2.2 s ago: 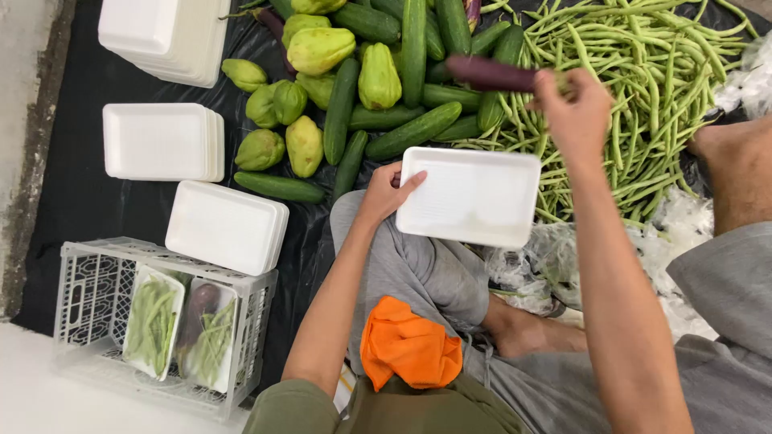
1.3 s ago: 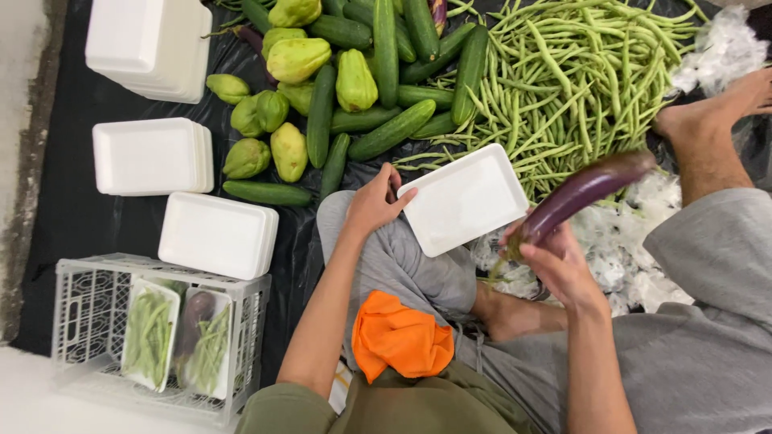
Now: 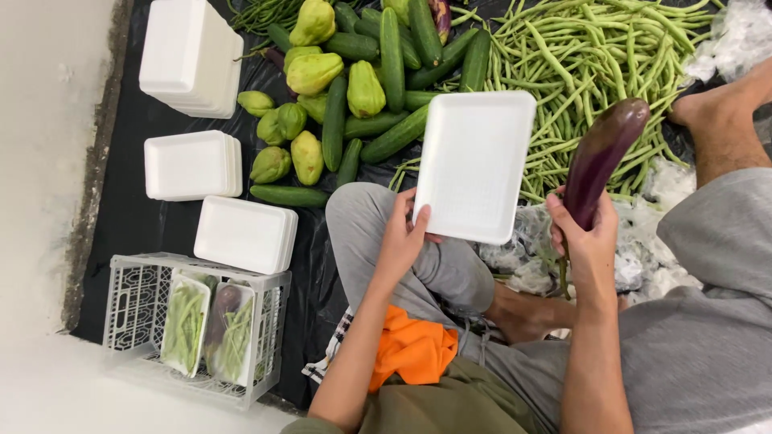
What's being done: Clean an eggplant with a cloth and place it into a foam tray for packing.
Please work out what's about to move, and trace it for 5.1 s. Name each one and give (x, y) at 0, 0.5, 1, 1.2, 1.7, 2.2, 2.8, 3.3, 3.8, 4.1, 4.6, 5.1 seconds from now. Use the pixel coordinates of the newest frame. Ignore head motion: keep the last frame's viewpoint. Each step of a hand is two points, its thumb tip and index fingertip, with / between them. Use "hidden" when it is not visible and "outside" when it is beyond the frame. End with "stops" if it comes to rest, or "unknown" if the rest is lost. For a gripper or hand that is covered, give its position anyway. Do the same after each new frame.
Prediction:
long purple eggplant: (596, 163) (589, 160) (600, 164) (618, 176) (548, 183) (564, 173) (589, 130) (550, 150) (509, 190) (527, 171) (505, 190) (518, 197)
white foam tray: (474, 165) (443, 199) (447, 201) (441, 207) (450, 229) (469, 199) (499, 140) (469, 184) (453, 211) (458, 215) (456, 216) (464, 232)
left hand: (426, 205)/(425, 190) (387, 193)/(388, 178) (384, 206)/(388, 205) (373, 210)/(375, 208) (331, 238)/(345, 237) (373, 237)/(368, 216) (387, 226)/(376, 227) (371, 214)/(361, 208) (405, 202)/(395, 212) (405, 205)/(400, 215) (405, 200)/(396, 205) (407, 205)/(406, 191)
right hand: (547, 199)/(560, 193) (551, 189)/(562, 199) (560, 191)/(573, 187) (566, 190)/(581, 188) (508, 229)/(528, 210) (525, 207)/(552, 195) (550, 169)/(586, 154) (525, 182)/(548, 167) (495, 213)/(521, 208) (504, 192)/(522, 194) (498, 212)/(521, 200) (516, 225)/(538, 209)

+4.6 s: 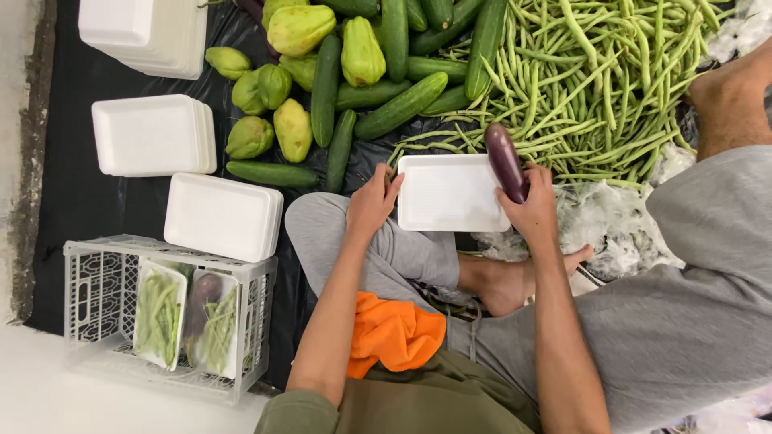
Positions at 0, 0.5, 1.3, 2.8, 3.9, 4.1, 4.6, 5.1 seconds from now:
white foam tray: (454, 193) (459, 209) (446, 186) (446, 199) (473, 226) (470, 228) (467, 229) (464, 224)
orange cloth: (393, 334) (393, 334) (393, 334) (393, 334) (442, 237) (442, 235) (460, 239) (446, 246)
left hand: (400, 176)/(389, 180) (401, 181)/(400, 165) (378, 163)/(392, 160) (407, 185)/(394, 164) (419, 205)/(414, 193) (419, 205)/(424, 189) (413, 203)/(412, 192) (407, 203)/(419, 195)
right hand: (497, 189)/(521, 176) (514, 202)/(537, 186) (498, 201)/(521, 185) (373, 331)/(366, 285) (446, 206)/(452, 197) (450, 209)/(455, 197) (461, 208)/(466, 196) (447, 220)/(453, 205)

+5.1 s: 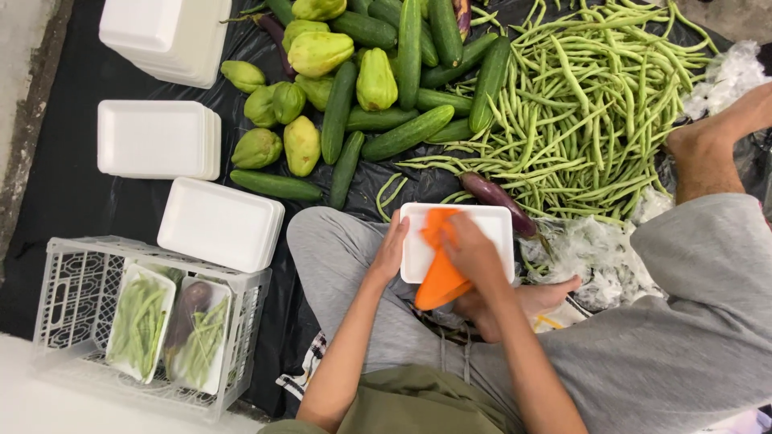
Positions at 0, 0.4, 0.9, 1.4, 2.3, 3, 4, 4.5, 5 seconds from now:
orange cloth: (442, 262) (422, 283) (449, 258) (478, 255) (445, 262) (505, 298) (451, 249) (474, 263) (508, 285)
right hand: (444, 237)/(450, 224) (412, 271)/(412, 255) (452, 238)/(454, 225) (484, 225)/(493, 213) (448, 244)/(450, 233) (495, 279)/(499, 263) (416, 230)/(420, 221) (422, 274)/(421, 259) (498, 270)/(506, 260)

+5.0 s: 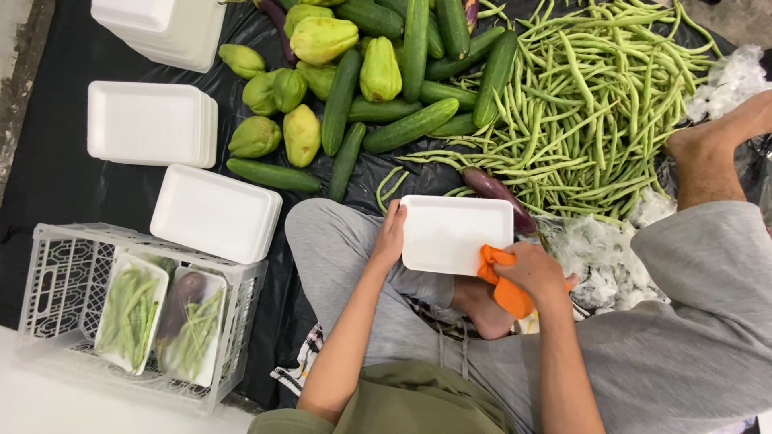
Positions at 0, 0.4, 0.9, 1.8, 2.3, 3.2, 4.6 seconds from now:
orange cloth: (504, 282) (504, 248) (471, 235) (469, 258) (518, 268) (464, 228) (463, 275)
right hand: (494, 267)/(501, 257) (496, 227)/(506, 223) (435, 216)/(437, 211) (426, 269)/(423, 254) (499, 250)/(502, 236) (415, 215)/(416, 209) (441, 264)/(443, 254)

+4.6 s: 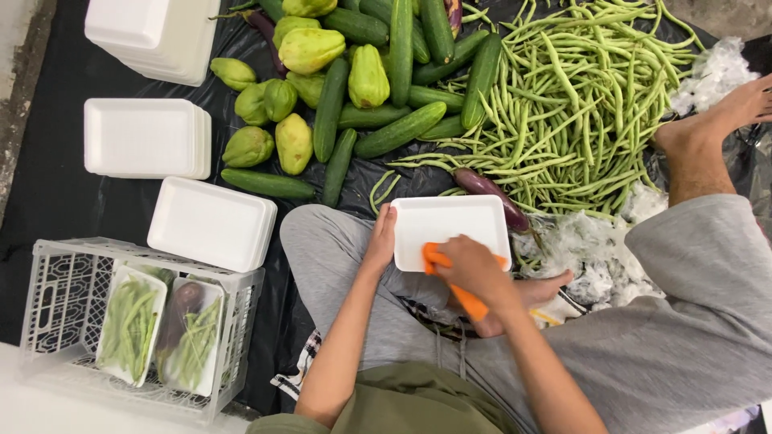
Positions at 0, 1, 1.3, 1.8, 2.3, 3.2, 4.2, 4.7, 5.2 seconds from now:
long purple eggplant: (492, 193) (492, 193) (492, 193) (492, 193) (505, 189) (566, 133) (473, 231) (560, 253) (657, 252)
white foam tray: (450, 234) (446, 217) (445, 206) (441, 224) (427, 206) (427, 215) (439, 215) (444, 207) (448, 209)
orange cloth: (462, 277) (432, 305) stops
left hand: (392, 209)/(403, 211) (388, 202)/(386, 193) (380, 194)/(368, 170) (397, 214)/(392, 214) (387, 193)/(378, 172) (393, 200)/(385, 169) (388, 193)/(400, 196) (400, 194)/(401, 180) (394, 194)/(383, 166)
right hand: (439, 268)/(441, 257) (426, 302)/(426, 277) (460, 330)/(458, 298) (544, 198)/(544, 187) (492, 221)/(509, 207) (535, 130)/(547, 128) (475, 232)/(461, 204) (523, 246)/(528, 227) (562, 230)/(565, 211)

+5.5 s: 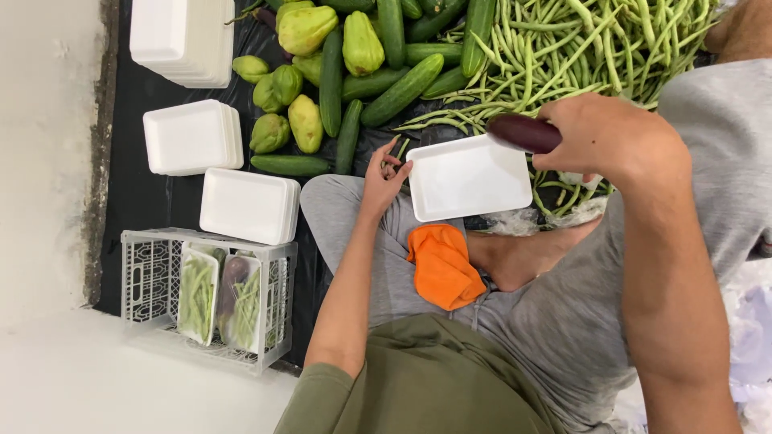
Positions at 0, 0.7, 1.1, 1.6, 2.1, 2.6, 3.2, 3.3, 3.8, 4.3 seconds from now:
long purple eggplant: (531, 135) (526, 136) (515, 143) (505, 146) (394, 210) (414, 246) (423, 281) (444, 268) (440, 285) (427, 279)
orange cloth: (444, 265) (447, 269) (444, 267) (461, 239) (398, 222) (427, 241) (402, 234) (432, 235) (413, 276) (375, 266)
left hand: (411, 165)/(397, 139) (471, 289)/(448, 249) (452, 267)/(438, 254) (428, 233)/(440, 219) (395, 224)/(411, 202) (385, 226)/(417, 221) (356, 214)/(401, 192) (410, 241)/(436, 235) (395, 225)/(415, 212) (348, 230)/(373, 222)
right hand: (541, 159)/(551, 147) (528, 163)/(547, 155) (523, 170)/(545, 157) (512, 177)/(532, 162) (407, 246)/(408, 197) (426, 299)/(433, 235) (441, 321)/(455, 280) (460, 309)/(470, 289) (458, 327)/(457, 327) (480, 316)/(485, 286)

